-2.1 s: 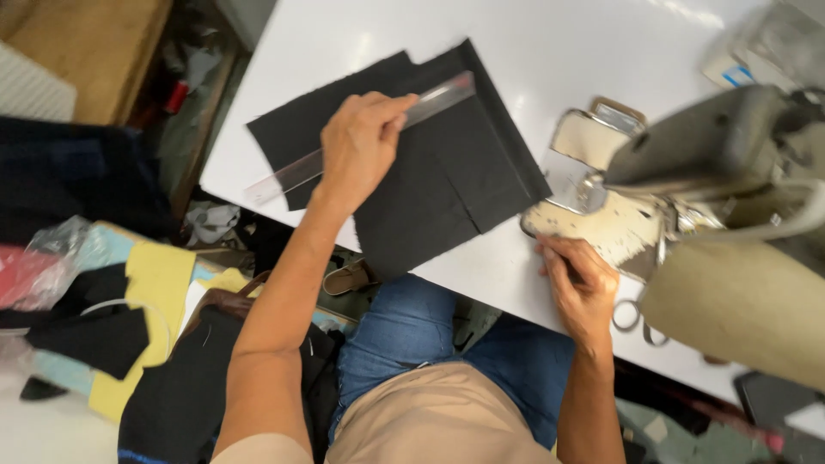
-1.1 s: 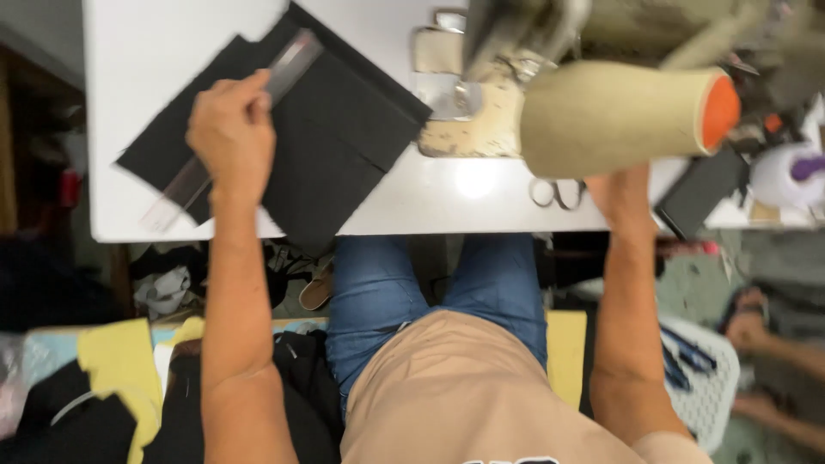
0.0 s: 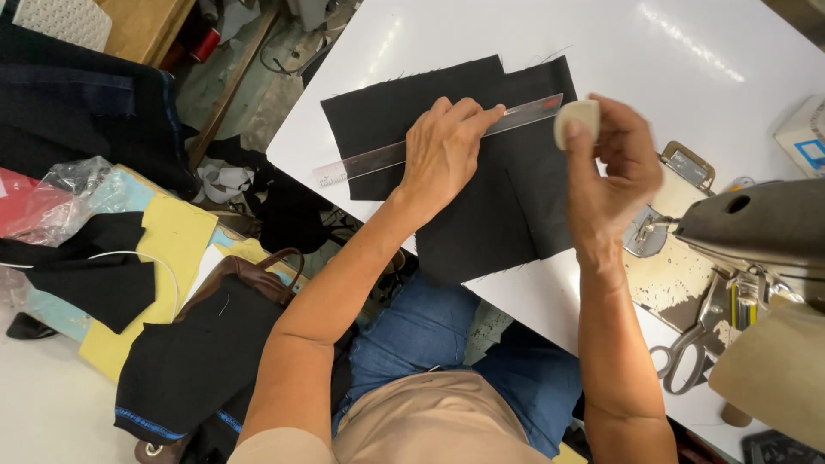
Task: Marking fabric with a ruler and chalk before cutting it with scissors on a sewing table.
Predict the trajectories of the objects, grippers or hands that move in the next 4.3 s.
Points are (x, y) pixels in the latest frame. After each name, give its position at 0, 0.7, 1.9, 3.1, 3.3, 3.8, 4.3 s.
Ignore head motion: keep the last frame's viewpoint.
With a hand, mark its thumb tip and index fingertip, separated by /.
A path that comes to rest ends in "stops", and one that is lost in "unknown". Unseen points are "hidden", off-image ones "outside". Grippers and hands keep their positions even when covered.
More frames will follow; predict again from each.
clear plastic ruler: (438, 139) (441, 138) (490, 107) (479, 157) (481, 164) (486, 164) (488, 162)
white tailor's chalk: (576, 124) (545, 133) (569, 184) (574, 200) (573, 201) (554, 192) (518, 173)
left hand: (476, 126)/(500, 119) (474, 131)/(502, 116) (471, 96)/(490, 100) (467, 133)/(474, 105) (513, 166)/(469, 104) (508, 216)/(489, 131) (510, 218)/(486, 129)
right hand: (571, 119)/(594, 97) (543, 132)/(558, 109) (568, 181)/(576, 163) (576, 198)/(584, 190) (574, 199)/(583, 191) (557, 192)/(559, 177) (522, 172)/(521, 160)

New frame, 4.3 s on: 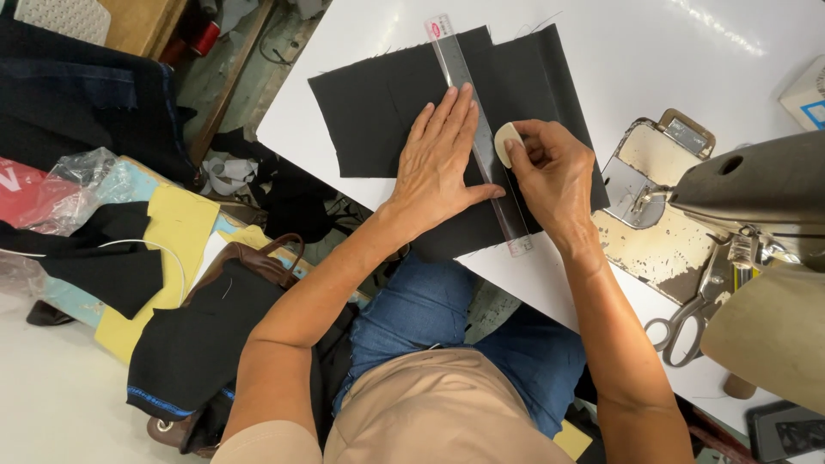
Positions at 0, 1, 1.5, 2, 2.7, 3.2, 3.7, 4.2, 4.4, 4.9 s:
clear plastic ruler: (480, 135) (480, 134) (482, 136) (488, 206) (686, 426) hidden hidden hidden hidden hidden
white tailor's chalk: (508, 143) (506, 136) (497, 116) (528, 378) outside hidden hidden hidden hidden hidden
metal tailor's scissors: (693, 309) (693, 309) (693, 309) (693, 309) (693, 309) (693, 309) (661, 335) (692, 313) (618, 340) (541, 289)
left hand: (504, 192)/(476, 101) (507, 193)/(477, 102) (505, 194)/(475, 101) (496, 260)/(492, 173) (521, 161)/(510, 110) (547, 229)/(540, 154) (552, 216)/(545, 149) (465, 192)/(462, 146) (466, 198)/(462, 147) (469, 205)/(462, 152)
right hand: (512, 142)/(511, 130) (508, 136)/(510, 119) (498, 107)/(500, 114) (533, 370)/(527, 370) outside (744, 342)/(762, 334) (679, 340)/(670, 344) (674, 356)/(689, 348) (636, 414)/(623, 398) (578, 348)/(548, 338)

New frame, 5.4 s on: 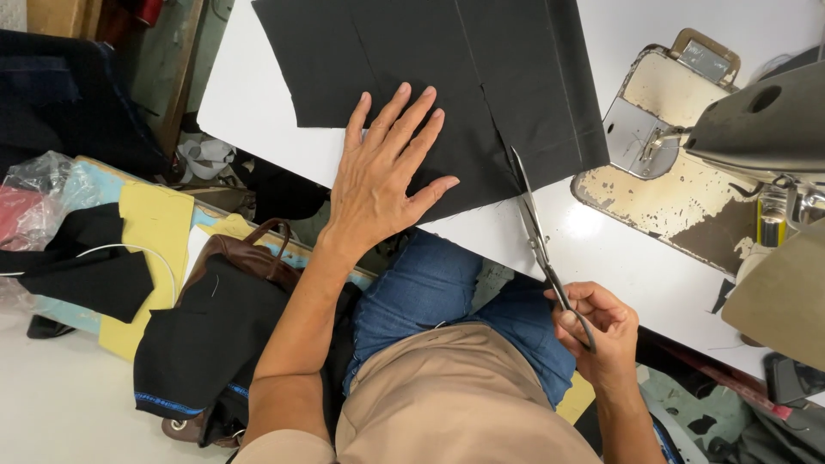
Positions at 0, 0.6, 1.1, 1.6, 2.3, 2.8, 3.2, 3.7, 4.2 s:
metal tailor's scissors: (538, 245) (536, 230) (530, 206) (520, 179) (510, 144) (498, 106) (494, 81) (488, 62) (516, 77)
black fabric piece: (438, 90) (438, 90) (438, 90) (438, 90) (438, 90) (438, 90) (438, 90) (438, 90) (353, 76)
left hand: (458, 174)/(443, 113) (462, 176)/(445, 111) (460, 177)/(445, 111) (459, 176)/(443, 109) (459, 176)/(443, 108) (458, 176)/(447, 109) (458, 178)/(446, 110) (456, 179)/(444, 114) (405, 159)/(409, 123)
right hand: (559, 313)/(551, 294) (568, 299)/(554, 283) (564, 275)/(549, 261) (541, 250)/(543, 236) (529, 215)/(528, 203) (513, 174)/(515, 169) (521, 140)/(517, 142) (519, 115)/(513, 121) (551, 131)/(541, 152)

